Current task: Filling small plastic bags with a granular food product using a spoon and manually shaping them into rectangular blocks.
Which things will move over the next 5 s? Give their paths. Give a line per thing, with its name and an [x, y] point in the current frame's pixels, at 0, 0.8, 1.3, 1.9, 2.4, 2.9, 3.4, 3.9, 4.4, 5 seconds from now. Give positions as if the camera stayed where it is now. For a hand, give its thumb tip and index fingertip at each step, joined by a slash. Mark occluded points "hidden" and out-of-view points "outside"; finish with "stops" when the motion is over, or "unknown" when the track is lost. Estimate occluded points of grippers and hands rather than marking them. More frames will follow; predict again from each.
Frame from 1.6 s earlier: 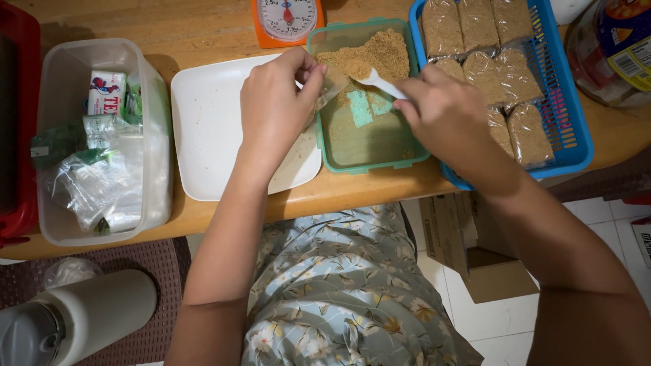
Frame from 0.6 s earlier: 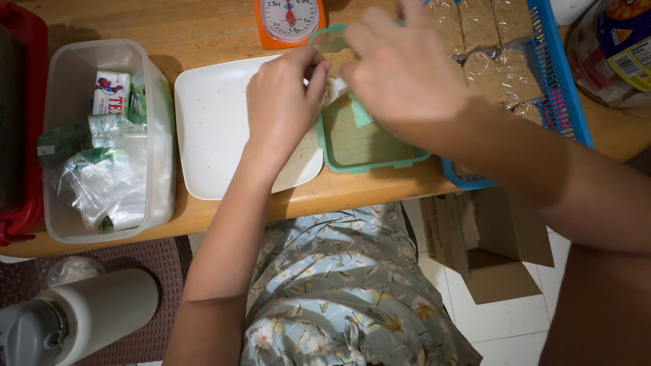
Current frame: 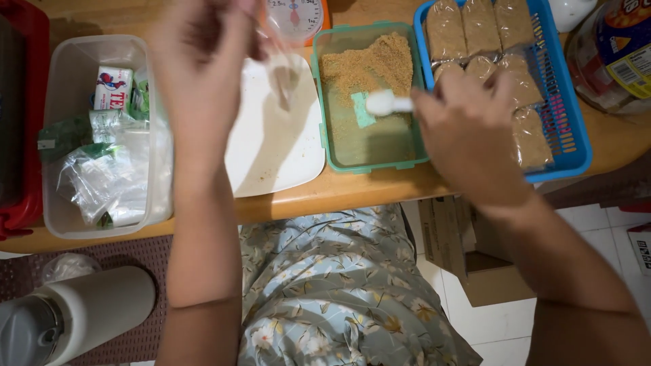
white plastic spoon: [399, 104] [402, 142] stops
small clear plastic bag of brown granules: [282, 63] [291, 70] outside outside outside outside [299, 130] [320, 92] [343, 71] [350, 64]
left hand: outside/[256, 19] [238, 16]/outside [202, 78]/[195, 52] [214, 100]/[217, 89] [231, 107]/[236, 98] [233, 81]/[221, 55] [326, 155]/[326, 142] [301, 121]/[279, 130] [295, 85]/[300, 70] [316, 75]/[297, 79]
right hand: [408, 94]/[422, 99] [276, 55]/[285, 48] outside outside outside outside [330, 57]/[315, 55] [386, 83]/[401, 7] [373, 67]/[380, 76] [371, 65]/[377, 63]

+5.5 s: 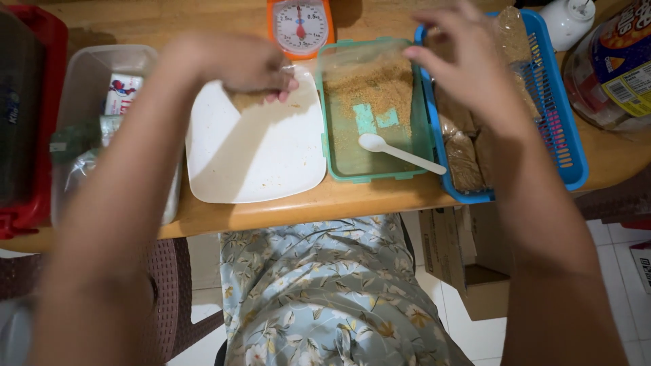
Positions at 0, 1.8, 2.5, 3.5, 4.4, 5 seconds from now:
small clear plastic bag of brown granules: [280, 86] outside outside [274, 118] [262, 178] [272, 185]
left hand: [295, 84]/[278, 102] [254, 128]/[246, 91] [259, 128]/[258, 100] [281, 156]/[260, 84] [251, 148]/[279, 137] [257, 145]/[287, 133]
right hand: [407, 53]/[413, 21] outside outside [255, 38]/[264, 62] [271, 223]/[270, 205] [285, 210]/[309, 220]

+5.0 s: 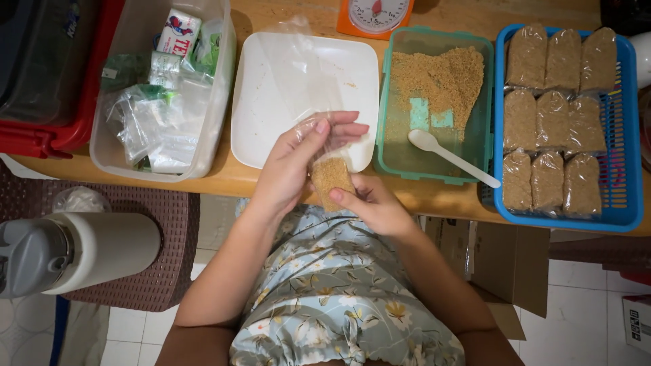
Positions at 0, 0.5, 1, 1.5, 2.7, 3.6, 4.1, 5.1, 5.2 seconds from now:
small clear plastic bag of brown granules: [328, 165] [338, 166] [356, 175] [361, 118] [424, 69] [339, 121] [361, 127] [312, 137] [327, 145]
left hand: [325, 120]/[355, 114] [334, 119]/[361, 113] [377, 164]/[400, 170] [361, 139]/[374, 145] [394, 41]/[376, 62] [366, 106]/[359, 125] [372, 149]/[390, 139] [288, 78]/[309, 74] [312, 92]/[333, 92]
right hand: [328, 193]/[350, 208] [333, 193]/[323, 189] [380, 140]/[361, 132] [449, 70]/[453, 46] [453, 84]/[457, 86] [477, 83]/[476, 59] [406, 65]/[392, 61] [362, 177]/[380, 142] [352, 189]/[375, 134]

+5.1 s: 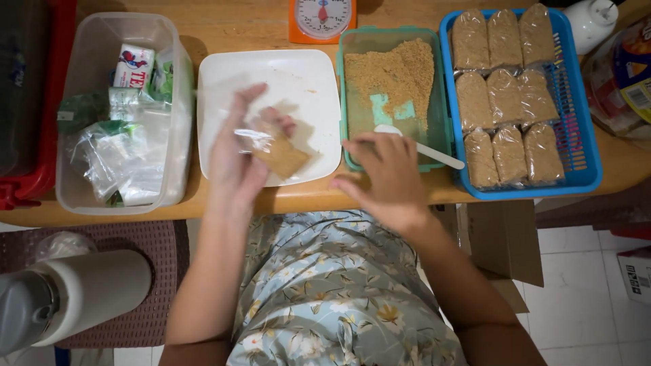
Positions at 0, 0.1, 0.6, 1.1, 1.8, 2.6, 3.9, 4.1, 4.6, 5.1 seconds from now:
small clear plastic bag of brown granules: [275, 148] [290, 154] [301, 175] [301, 164] [305, 169] [304, 169] [309, 171] [309, 175] stops
left hand: [241, 96]/[261, 89] [265, 106]/[287, 103] [269, 133]/[271, 65] [269, 155]/[317, 111] [289, 127]/[314, 128] [289, 122]/[314, 124] [289, 122]/[310, 122] [291, 123]/[313, 124] [279, 121]/[303, 142] [275, 124]/[295, 147]
right hand: [330, 180]/[343, 143] [321, 193]/[332, 136] [302, 209]/[306, 199] [305, 203]/[304, 188] [308, 202]/[297, 180] [304, 219]/[296, 205] [308, 190]/[294, 186] [310, 185]/[302, 188] [301, 182]/[306, 181] [298, 189]/[308, 184]

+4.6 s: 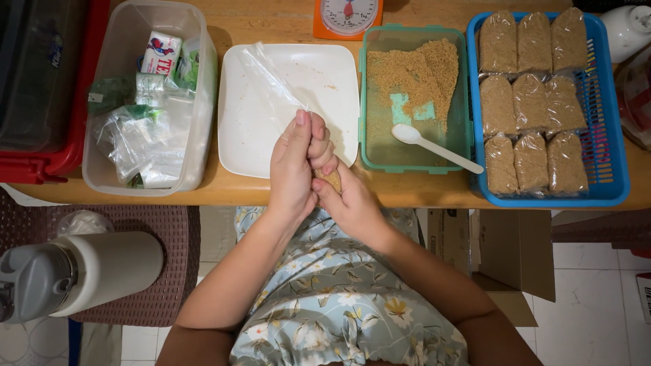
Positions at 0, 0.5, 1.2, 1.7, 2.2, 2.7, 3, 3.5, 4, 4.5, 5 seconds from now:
small clear plastic bag of brown granules: [323, 171] [323, 173] [316, 182] [320, 208] [323, 203] [348, 194] [305, 155] [310, 153] [321, 158] [323, 156] [325, 161]
left hand: [300, 114]/[322, 137] [296, 117]/[313, 141] [304, 122]/[320, 150] [345, 182]/[342, 212] [349, 170]/[364, 188] [363, 186]/[375, 204] [276, 117]/[295, 134] [282, 116]/[305, 128] [305, 126]/[328, 139] [300, 119]/[326, 136] [306, 127]/[326, 147]
right hand: [316, 176]/[321, 176] [313, 184]/[322, 179] [295, 203]/[303, 178] [365, 149]/[316, 153] [353, 139]/[316, 165] [357, 114]/[326, 151] [298, 201]/[306, 129] [321, 174]/[318, 173] [329, 167]/[318, 158] [324, 170]/[317, 166] [317, 185]/[315, 148]

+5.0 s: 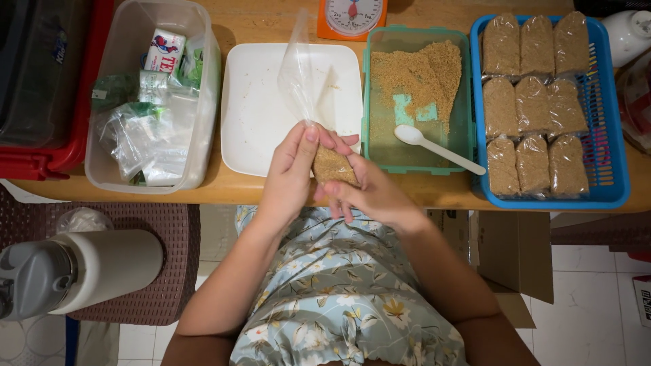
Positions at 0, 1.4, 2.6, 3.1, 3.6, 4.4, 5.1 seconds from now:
small clear plastic bag of brown granules: [330, 161] [320, 139] [327, 166] [332, 184] [343, 179] [321, 154] [336, 154]
left hand: [311, 126]/[331, 146] [318, 149]/[342, 170] [313, 137]/[332, 164] [342, 161]/[363, 154] [344, 162]/[358, 179] [292, 126]/[310, 138] [329, 140]/[349, 148]
right hand: [321, 184]/[319, 148] [336, 174]/[338, 182] [325, 193]/[325, 161] [364, 139]/[328, 152] [445, 114]/[368, 90] [347, 162]/[336, 164] [322, 169]/[345, 171]

